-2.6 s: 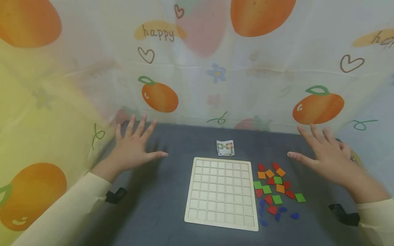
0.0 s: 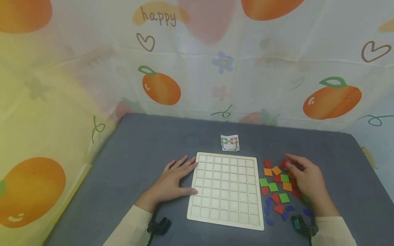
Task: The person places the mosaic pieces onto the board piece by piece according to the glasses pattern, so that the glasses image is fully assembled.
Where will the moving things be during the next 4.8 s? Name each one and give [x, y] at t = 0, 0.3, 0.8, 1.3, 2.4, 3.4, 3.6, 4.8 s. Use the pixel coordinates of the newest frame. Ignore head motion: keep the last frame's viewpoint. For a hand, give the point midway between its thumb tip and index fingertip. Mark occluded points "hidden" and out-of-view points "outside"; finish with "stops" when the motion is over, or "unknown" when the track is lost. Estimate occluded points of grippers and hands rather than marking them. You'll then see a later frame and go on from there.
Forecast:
red quarter-circle tile: [285, 164] [278, 163] [253, 168] [231, 166] [202, 165] stops
right hand: [280, 159] [273, 162] [250, 166] [228, 164] [201, 161] [199, 162] [200, 160] [245, 150]

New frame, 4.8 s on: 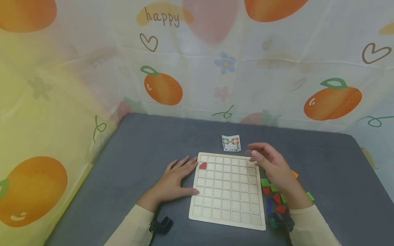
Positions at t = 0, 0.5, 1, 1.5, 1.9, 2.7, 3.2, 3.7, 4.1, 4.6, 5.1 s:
orange square tile: [277, 171] [277, 171] [277, 171] [277, 170] [278, 170] [283, 166] [270, 167] [250, 169] [235, 165] [215, 164] [211, 167]
right hand: [246, 150] [270, 151] [280, 157] [271, 167] [272, 168] [276, 165] [262, 166] [243, 168] [228, 165] [212, 163] [208, 165]

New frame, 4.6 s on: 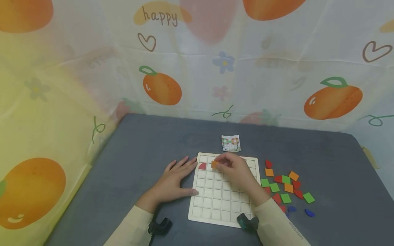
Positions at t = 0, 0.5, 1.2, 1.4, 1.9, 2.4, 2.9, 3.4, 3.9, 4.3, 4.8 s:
right hand: [211, 163] [208, 165] [208, 164] [208, 162] [213, 159] [234, 153] [264, 147] [277, 148] [264, 159] stops

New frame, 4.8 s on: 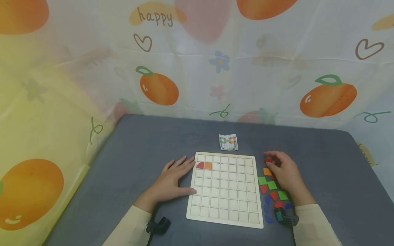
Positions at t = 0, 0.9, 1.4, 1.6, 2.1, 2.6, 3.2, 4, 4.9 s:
red quarter-circle tile: [269, 160] [264, 157] [248, 168] [241, 180] [241, 181] [243, 177] [232, 168] [215, 165] [216, 166]
right hand: [261, 158] [257, 155] [248, 158] [244, 160] [234, 179] [236, 178] [228, 168] [213, 165] [213, 159]

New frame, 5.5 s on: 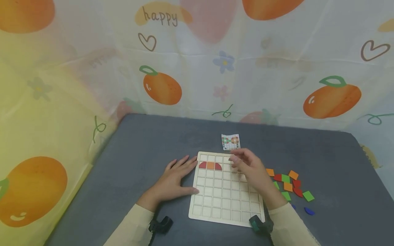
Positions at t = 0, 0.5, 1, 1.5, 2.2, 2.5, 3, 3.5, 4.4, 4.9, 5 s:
orange square tile: [270, 172] [270, 172] [270, 172] [270, 172] [272, 171] [272, 171] [271, 168] [258, 170] [224, 171] [206, 174] [204, 174]
right hand: [227, 155] [251, 152] [272, 153] [273, 161] [266, 171] [266, 170] [265, 167] [254, 169] [221, 170] [204, 172] [202, 173]

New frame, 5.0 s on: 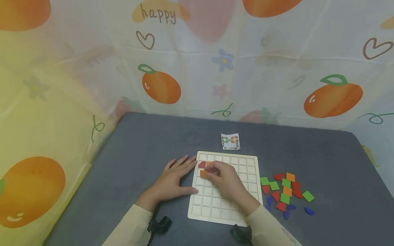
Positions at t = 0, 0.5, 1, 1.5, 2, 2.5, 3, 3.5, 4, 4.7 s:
right hand: [202, 173] [200, 171] [198, 172] [206, 160] [221, 159] [241, 159] [263, 159] [260, 168] [256, 176] [257, 179]

